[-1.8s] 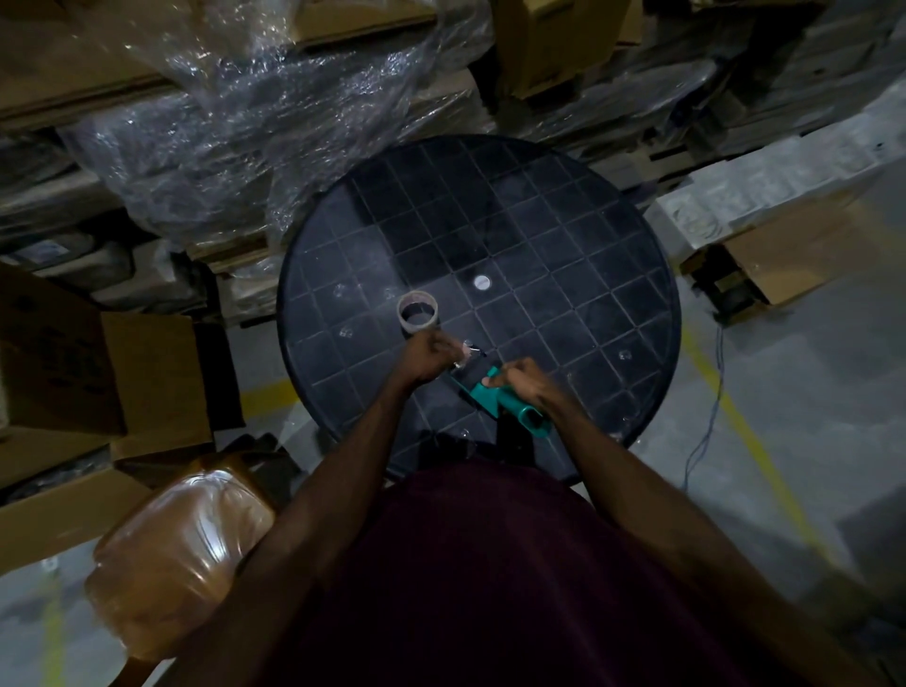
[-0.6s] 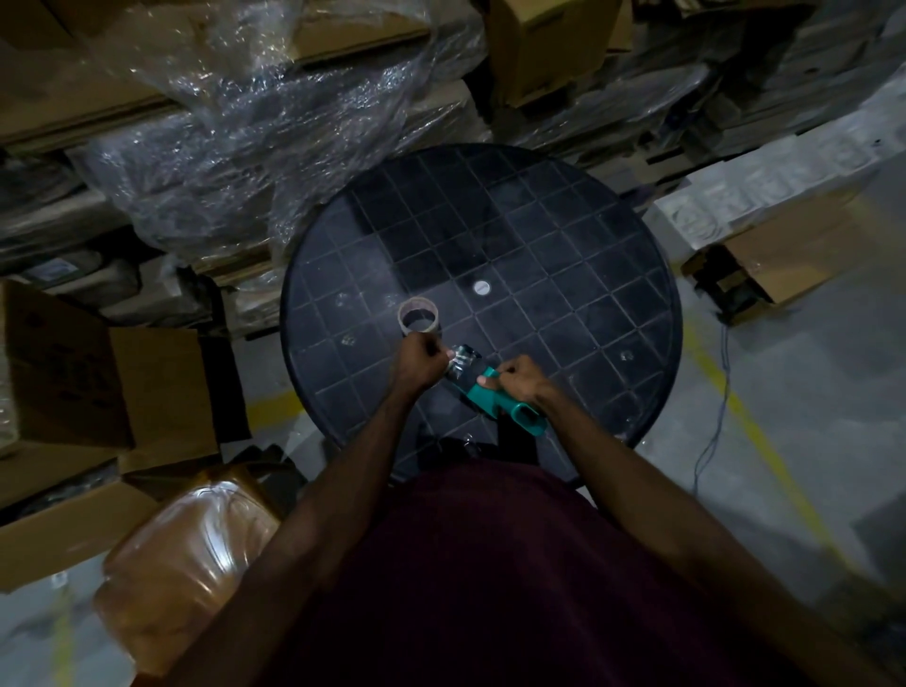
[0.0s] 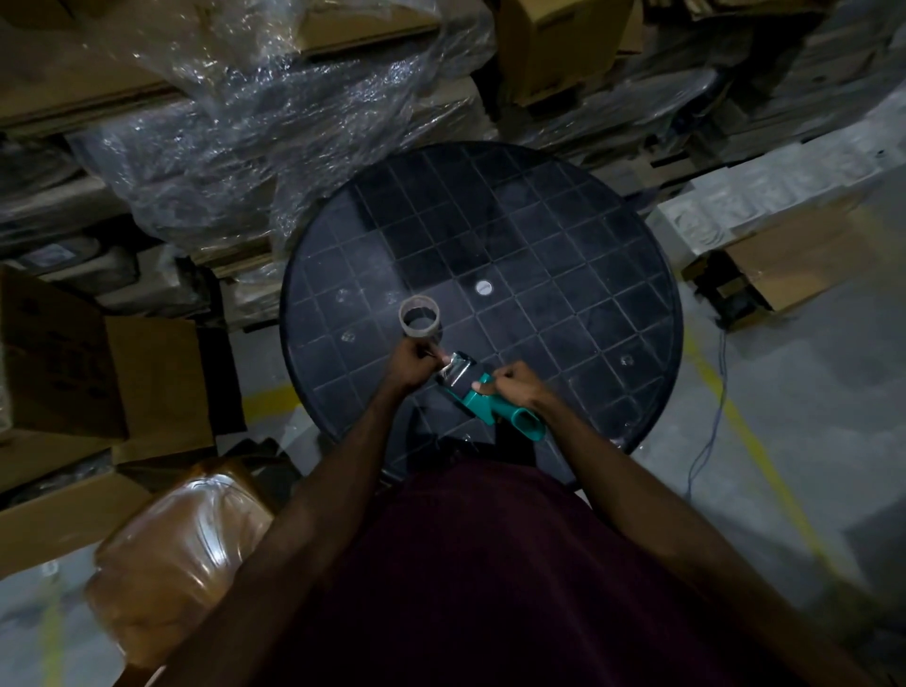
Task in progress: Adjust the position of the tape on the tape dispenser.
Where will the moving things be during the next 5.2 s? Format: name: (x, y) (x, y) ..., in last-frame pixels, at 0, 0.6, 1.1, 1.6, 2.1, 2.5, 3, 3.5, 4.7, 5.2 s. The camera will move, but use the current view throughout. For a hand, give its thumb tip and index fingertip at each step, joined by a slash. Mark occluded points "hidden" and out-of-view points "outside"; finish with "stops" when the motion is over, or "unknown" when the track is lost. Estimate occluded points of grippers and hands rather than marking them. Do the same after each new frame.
teal tape dispenser with tape roll: (484, 395) (492, 378) (497, 332) (472, 326) (470, 324) (471, 314) (477, 316) (500, 330) (515, 401) (503, 420)
left hand: (443, 364)/(440, 367) (436, 357)/(436, 372) (515, 356)/(509, 367) (486, 367)/(494, 362) (490, 362)/(493, 358) (493, 352)/(492, 352) (488, 353)/(486, 360) (495, 372)/(494, 372) (489, 438)/(488, 434) (483, 447)/(468, 449)
right hand: (473, 386)/(493, 393) (492, 363)/(494, 374) (505, 321)/(500, 322) (490, 322)/(484, 325) (497, 324)/(510, 320) (505, 332)/(521, 303) (551, 333)/(523, 353) (543, 368)/(534, 373) (553, 406)/(556, 406) (536, 415)/(533, 412)

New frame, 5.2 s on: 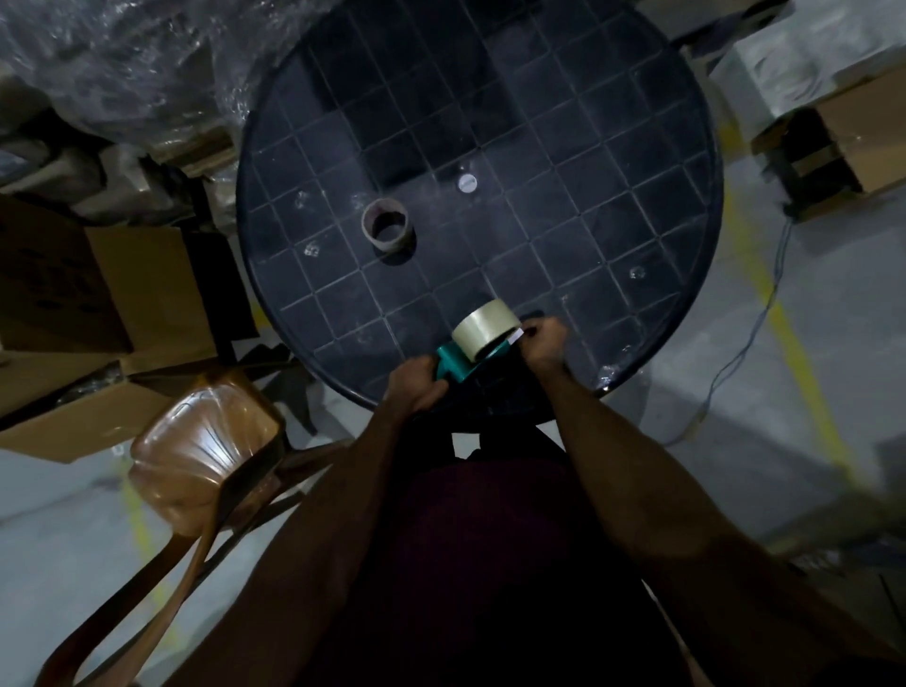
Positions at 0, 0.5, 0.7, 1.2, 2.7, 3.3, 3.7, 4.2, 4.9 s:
teal tape dispenser with tape roll: (477, 347) (482, 357) (485, 354) (488, 349) (440, 371) (400, 311) (404, 307) (417, 297) (428, 320)
left hand: (448, 379)/(436, 378) (449, 388)/(438, 384) (451, 388)/(440, 380) (452, 390)/(445, 378) (407, 397)/(401, 395) (420, 343)/(419, 341) (419, 330)/(422, 321) (425, 322)/(433, 318) (422, 352)/(431, 361)
right hand: (517, 339)/(516, 336) (520, 337)/(517, 337) (538, 358)/(520, 345) (530, 384)/(519, 352) (511, 443)/(519, 411) (487, 389)/(483, 388) (450, 339)/(462, 305) (453, 315)/(453, 308) (473, 274)/(473, 271)

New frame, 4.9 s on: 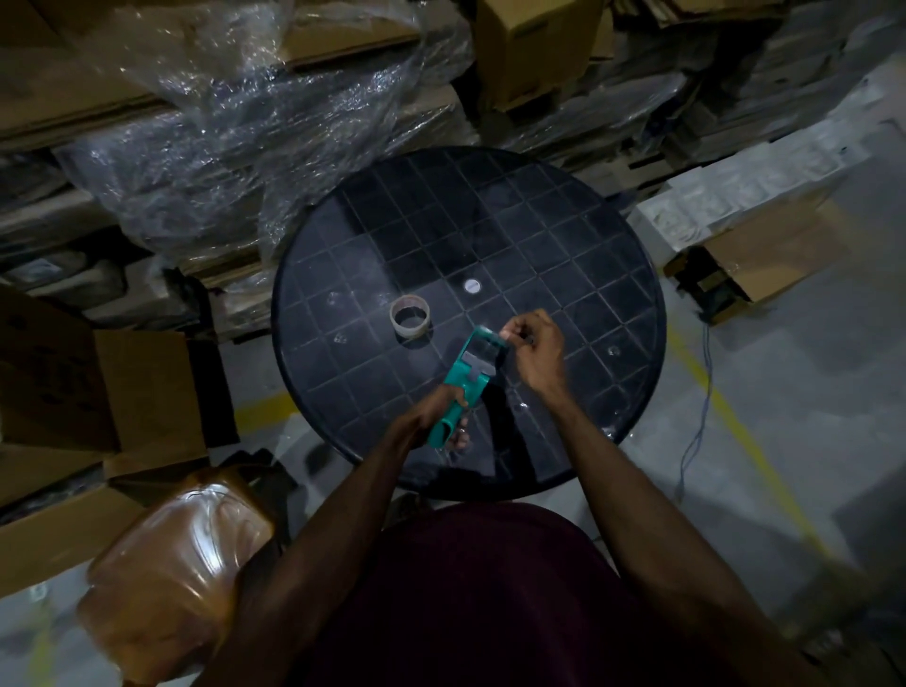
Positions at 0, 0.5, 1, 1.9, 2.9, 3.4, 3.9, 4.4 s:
teal tape dispenser with tape roll: (470, 377) (478, 382) (482, 386) (476, 373) (499, 335) (492, 333) stops
left hand: (466, 404)/(471, 415) (469, 416)/(476, 423) (472, 420)/(479, 425) (472, 405)/(492, 407) (510, 370)/(503, 375) (500, 369)/(494, 374) (489, 382)/(486, 382) (450, 386)/(443, 386)
right hand: (506, 338)/(507, 335) (517, 335)/(511, 336) (516, 347)/(510, 344) (514, 359)/(503, 383) (499, 347)/(498, 353) (493, 348)/(493, 354) (494, 363)/(493, 362) (488, 377)/(484, 373)

